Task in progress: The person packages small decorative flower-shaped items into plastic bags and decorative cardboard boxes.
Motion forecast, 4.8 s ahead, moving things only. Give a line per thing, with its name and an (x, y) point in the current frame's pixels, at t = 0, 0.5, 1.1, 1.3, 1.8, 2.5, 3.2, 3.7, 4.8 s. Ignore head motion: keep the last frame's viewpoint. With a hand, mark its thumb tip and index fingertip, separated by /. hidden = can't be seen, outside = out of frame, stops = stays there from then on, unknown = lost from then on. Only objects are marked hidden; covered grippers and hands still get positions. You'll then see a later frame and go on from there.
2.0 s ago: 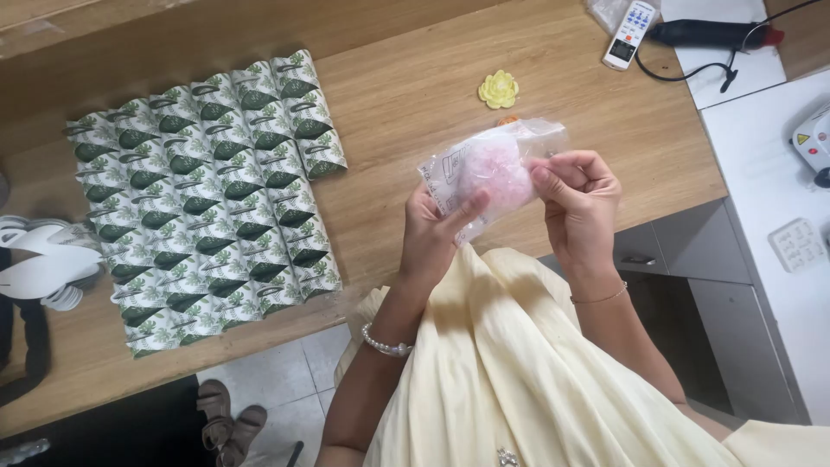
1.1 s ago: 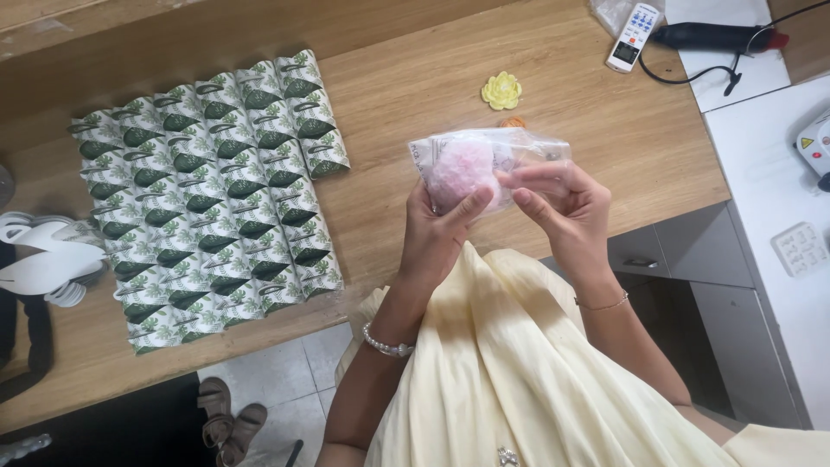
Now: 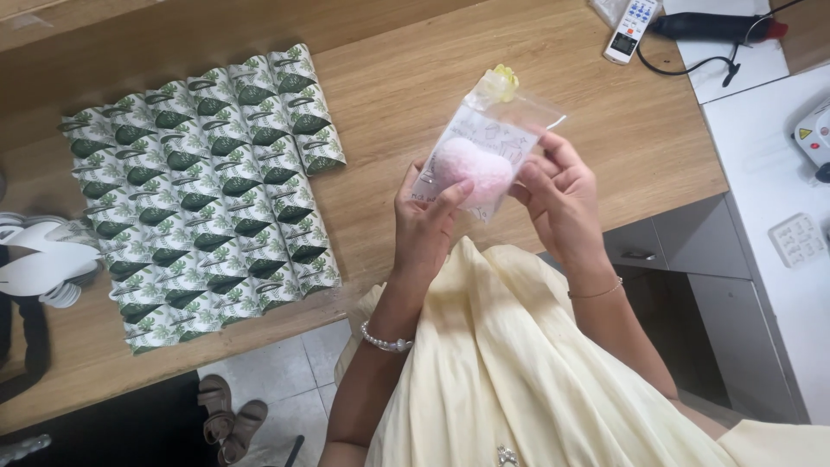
pink candle in clear plastic bag: (476, 166) (482, 175) (490, 181) (492, 184) (471, 181) (441, 217) (375, 309) outside (23, 410)
left hand: (464, 184)/(450, 155) (441, 161)/(444, 159) (467, 169)/(423, 109) (464, 170)/(457, 134) (431, 176)/(420, 167) (393, 223)/(388, 227) (320, 337)/(328, 315) outside (59, 414)/(50, 396)
right hand: (530, 159)/(527, 129) (527, 157)/(519, 156) (538, 151)/(531, 148) (545, 150)/(535, 150) (520, 153)/(514, 148) (465, 158)/(465, 159) (362, 239)/(372, 243) (229, 435)/(217, 435) outside

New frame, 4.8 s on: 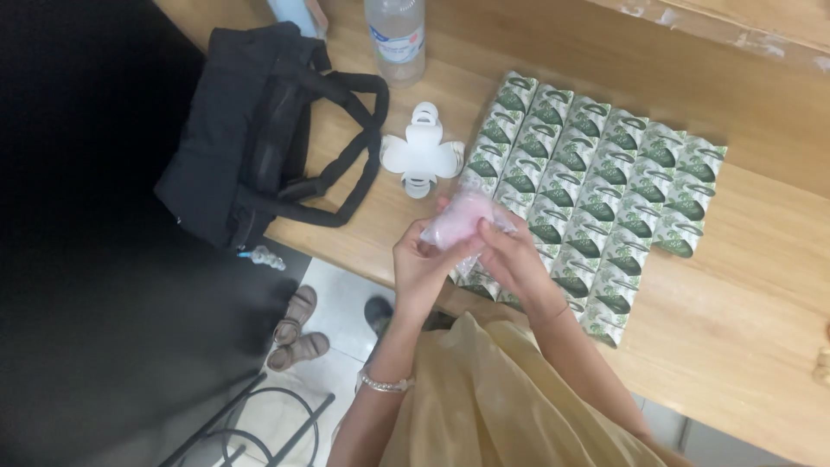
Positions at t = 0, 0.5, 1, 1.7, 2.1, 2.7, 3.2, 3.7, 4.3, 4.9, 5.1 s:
pink candle in clear plastic bag: (462, 221) (441, 190) (426, 158) (423, 144) (413, 143) (420, 140) (423, 142) (423, 144) (418, 129) (413, 110) (420, 104)
green leaf-print folding cardboard box: (421, 152) (421, 152) (412, 151) (426, 155) (420, 153) (426, 152) (429, 154) (430, 156) (428, 147) (427, 127) (435, 121)
left hand: (471, 242)/(453, 223) (398, 172)/(383, 154) (398, 115)/(400, 104) (416, 123)/(418, 108) (412, 145)/(417, 105) (417, 148)/(423, 108) (419, 151)/(425, 111) (420, 148)/(426, 112) (419, 138)/(429, 120) (414, 120)/(406, 81) (425, 124)/(409, 67)
right hand: (484, 222)/(460, 194) (457, 176)/(452, 172) (420, 138)/(430, 138) (416, 134)/(428, 130) (413, 137)/(439, 128) (415, 182)/(421, 152) (422, 183)/(425, 167) (426, 169)/(426, 166) (421, 141)/(414, 132) (444, 133)/(435, 116) (462, 132)/(456, 117)

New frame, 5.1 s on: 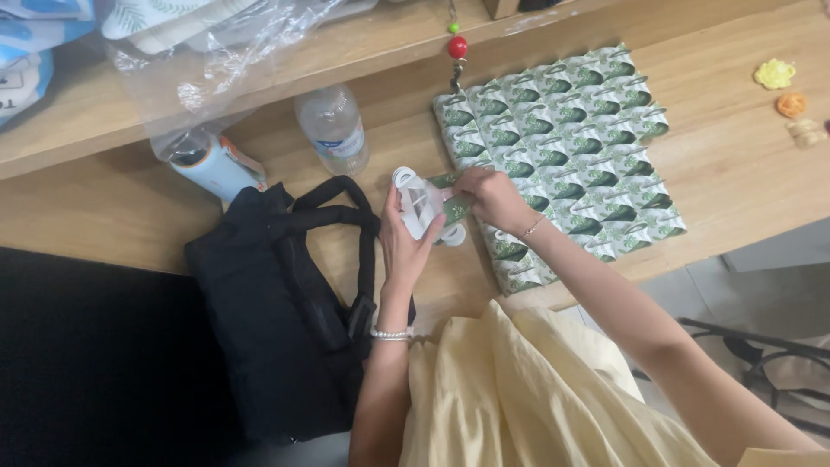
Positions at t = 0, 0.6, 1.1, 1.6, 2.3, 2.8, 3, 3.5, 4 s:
pink candle in clear plastic bag: (423, 205) (572, 211) (711, 189) (733, 128) (707, 137) hidden hidden hidden hidden
green leaf-print folding cardboard box: (432, 205) (582, 212) (721, 187) (744, 127) (716, 134) stops
left hand: (443, 218)/(392, 186) (604, 234)/(554, 182) (736, 202)/(684, 170) (764, 141)/(717, 115) (722, 145)/(705, 114) (716, 139)/(707, 122) (722, 140)/(714, 119) (730, 137)/(716, 117) (730, 138)/(718, 115)
right hand: (470, 199)/(458, 192) (618, 209)/(605, 200) (757, 175)/(757, 171) (775, 115)/(776, 99) (726, 130)/(721, 123) (711, 135)/(707, 129) stops

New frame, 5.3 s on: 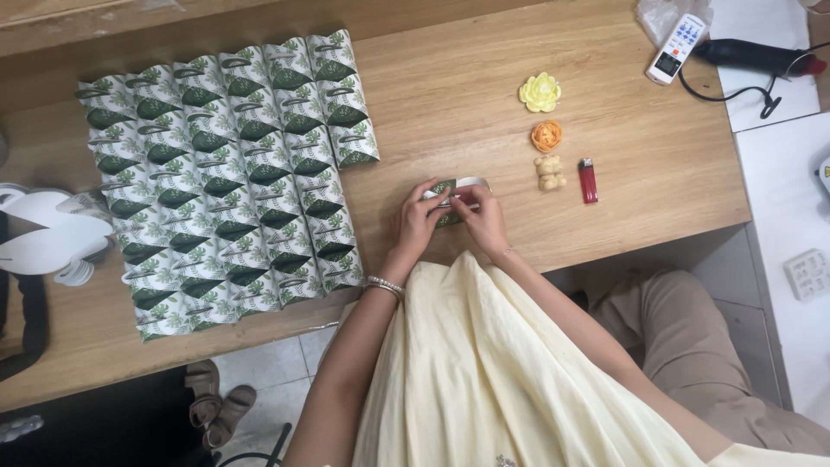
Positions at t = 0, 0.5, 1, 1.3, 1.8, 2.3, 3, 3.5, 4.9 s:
green leaf-print folding cardboard box: (449, 202) (450, 202) (447, 203) (448, 200) (451, 202) (450, 203) (446, 205) (438, 203) (361, 206)
left hand: (449, 210)/(449, 189) (447, 208)/(443, 201) (443, 208)/(442, 202) (437, 209)/(441, 199) (441, 209)/(436, 190) (436, 211)/(435, 204) (446, 219)/(430, 200) (443, 230)/(426, 219) (370, 315)/(365, 306)
right hand: (454, 201)/(455, 193) (458, 203)/(462, 204) (458, 200)/(461, 200) (461, 201)/(460, 199) (492, 203)/(497, 192) (464, 216)/(457, 184) (450, 208)/(445, 188) (438, 207)/(444, 190) (381, 218)/(379, 175)

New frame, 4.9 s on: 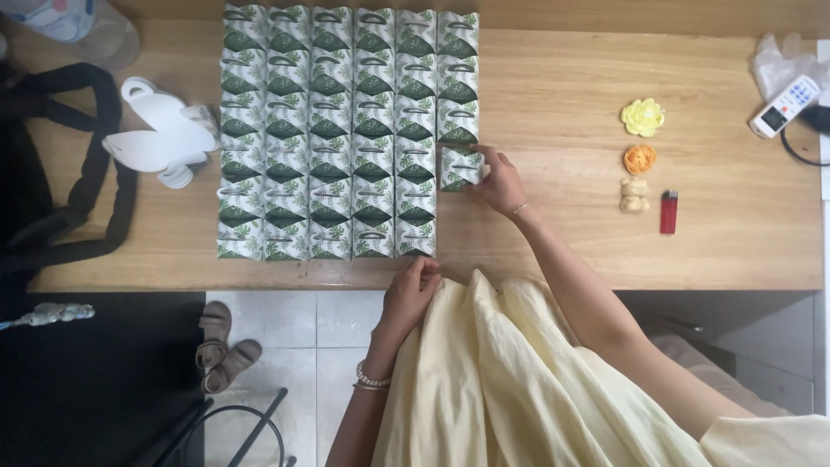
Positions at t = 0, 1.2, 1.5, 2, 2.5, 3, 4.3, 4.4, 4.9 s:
green leaf-print folding cardboard box: (459, 169) (450, 154) stops
cream teddy bear candle: (634, 196) (634, 196) (634, 196) (625, 195) (666, 172) (670, 182) (711, 215) (716, 218) (739, 220)
left hand: (438, 276)/(434, 267) (566, 264)/(565, 255) (581, 267)/(579, 256) (592, 262)/(587, 250) (686, 170)/(675, 153) (705, 162)/(703, 157) (764, 193)/(755, 183) (767, 195)/(757, 185) (789, 203)/(778, 190)
right hand: (465, 189)/(475, 147) (667, 221)/(676, 214) (636, 200)/(688, 191) (633, 203)/(663, 194) (682, 191)/(737, 158) (706, 215)/(750, 165) (785, 205)/(766, 194) (806, 204)/(773, 193) (815, 211)/(798, 171)

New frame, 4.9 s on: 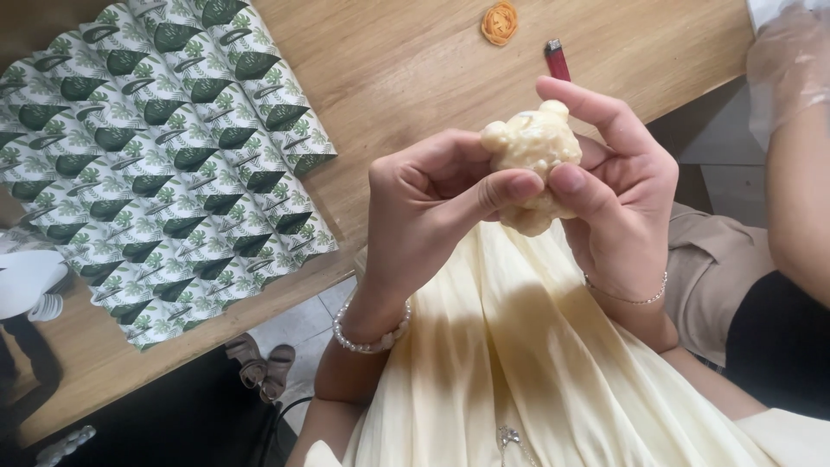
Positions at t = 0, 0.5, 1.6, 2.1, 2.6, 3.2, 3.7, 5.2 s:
cream teddy bear candle: (533, 163) (497, 144) (401, 108) (407, 116) (419, 140) stops
small plastic bag with printed white label: hidden hidden hidden hidden hidden outside hidden (421, 221)
left hand: (519, 177)/(521, 148) (486, 157)/(458, 124) unknown
right hand: (556, 169)/(555, 97) (516, 144)/(479, 97) (406, 76)/(384, 83) (404, 116)/(405, 95) (394, 118)/(387, 110) unknown

